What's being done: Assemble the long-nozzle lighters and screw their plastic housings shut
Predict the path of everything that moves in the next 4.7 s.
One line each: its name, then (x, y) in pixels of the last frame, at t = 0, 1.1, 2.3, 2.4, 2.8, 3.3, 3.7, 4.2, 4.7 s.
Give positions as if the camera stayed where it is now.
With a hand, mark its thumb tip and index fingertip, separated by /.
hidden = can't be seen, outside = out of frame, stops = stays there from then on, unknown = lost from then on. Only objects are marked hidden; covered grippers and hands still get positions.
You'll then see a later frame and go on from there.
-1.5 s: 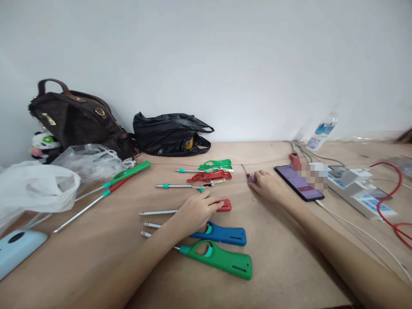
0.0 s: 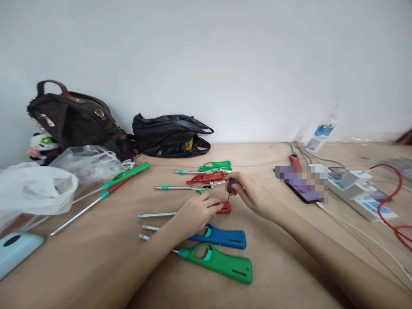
right hand: (234, 184)/(226, 181) (233, 179)/(234, 183) (238, 178)/(234, 181) (240, 179)/(235, 181) (240, 176)/(233, 177) (232, 177)/(229, 178) (234, 176)/(236, 179) (235, 179)/(233, 181) (236, 180)/(231, 179)

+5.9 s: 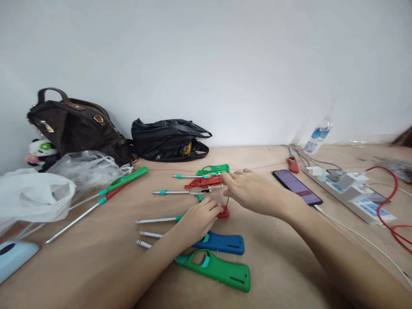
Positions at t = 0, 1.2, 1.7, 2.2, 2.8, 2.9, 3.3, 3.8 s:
right hand: (233, 186)/(229, 187) (234, 186)/(236, 192) (233, 187)/(231, 188) (233, 188)/(229, 189) (233, 186)/(228, 190) (233, 185)/(228, 190) (233, 187)/(235, 192) (242, 187)/(237, 194)

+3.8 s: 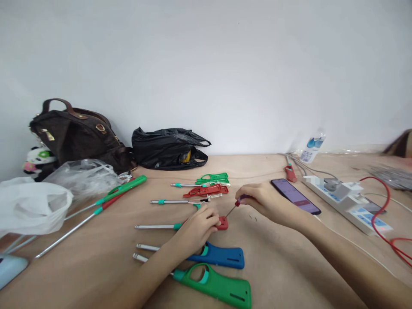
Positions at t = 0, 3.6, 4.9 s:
small purple-handled screwdriver: (237, 203) hidden (243, 192)
red long-nozzle lighter: (220, 224) (206, 224) (221, 248)
blue long-nozzle lighter: (215, 255) (215, 255) (226, 270)
green long-nozzle lighter: (216, 283) (216, 283) (229, 295)
red lighter housing half: (207, 192) (212, 193) (215, 213)
left hand: (216, 228)/(219, 231) outside/(253, 281) outside/(236, 253)
right hand: (242, 198)/(237, 205) (228, 194)/(226, 198) (224, 216)/(220, 211)

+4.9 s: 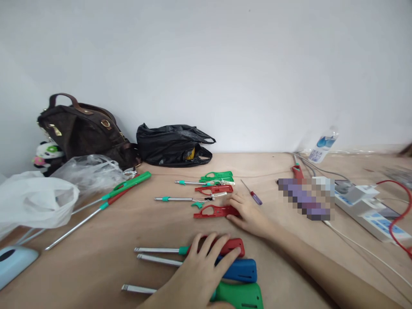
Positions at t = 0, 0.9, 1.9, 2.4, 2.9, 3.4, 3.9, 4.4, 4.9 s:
red long-nozzle lighter: (225, 247) (217, 247) stops
red lighter housing half: (219, 211) (222, 213) (217, 218) (218, 218) (218, 218) (218, 218) (218, 219) (217, 221) (217, 210)
metal lighter nozzle with ignition mechanism: (184, 199) (184, 199) (184, 199) (188, 199) (189, 202) (195, 214) (194, 217) (193, 219) (196, 207)
left hand: outside/(241, 253) (209, 218)/(209, 216) (197, 194)/(197, 196) (183, 197)/(187, 196) (180, 201)/(186, 204) (185, 211)/(190, 216) (184, 214)/(187, 220) (183, 218)/(191, 220) (191, 207)/(193, 209)
right hand: (228, 215)/(224, 210) (229, 190)/(228, 191) (235, 219)/(236, 222) (222, 197)/(219, 196) (223, 196)/(221, 198) (238, 204)/(233, 205) (234, 210)/(230, 212) (230, 215)/(226, 218) (229, 205)/(224, 207)

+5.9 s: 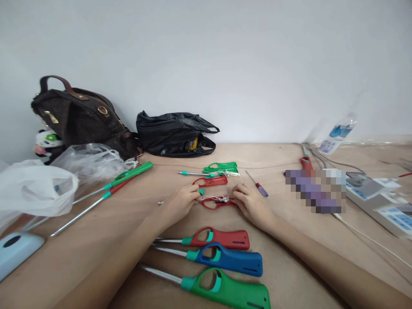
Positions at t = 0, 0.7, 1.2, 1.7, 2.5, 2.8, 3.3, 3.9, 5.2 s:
left hand: (196, 197)/(198, 205) (197, 196)/(200, 198) (195, 189)/(202, 191) (209, 195)/(212, 196) (215, 198)/(216, 202) (212, 196)/(217, 199) (208, 195)/(217, 198) (214, 197)/(217, 201) (202, 194)/(207, 201)
right hand: (234, 198)/(230, 203) (231, 200)/(229, 204) (227, 202)/(226, 205) stops

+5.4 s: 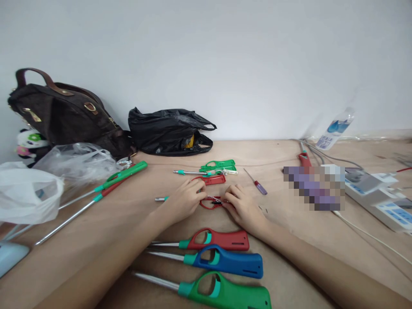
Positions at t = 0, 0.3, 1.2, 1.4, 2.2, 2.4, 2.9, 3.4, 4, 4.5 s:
metal lighter nozzle with ignition mechanism: (203, 198) (189, 199) (190, 199) (190, 199) (192, 202) (188, 203) stops
teal plastic trigger: hidden hidden hidden hidden (199, 190) (210, 202) (210, 205) stops
left hand: (200, 197)/(204, 201) (201, 200)/(207, 205) (204, 195)/(205, 201) (203, 197)/(204, 204) (196, 189)/(201, 191) (202, 199)/(208, 202) (203, 201)/(208, 206) (206, 201)/(210, 205) (208, 199)/(210, 205) (212, 201)/(210, 206)

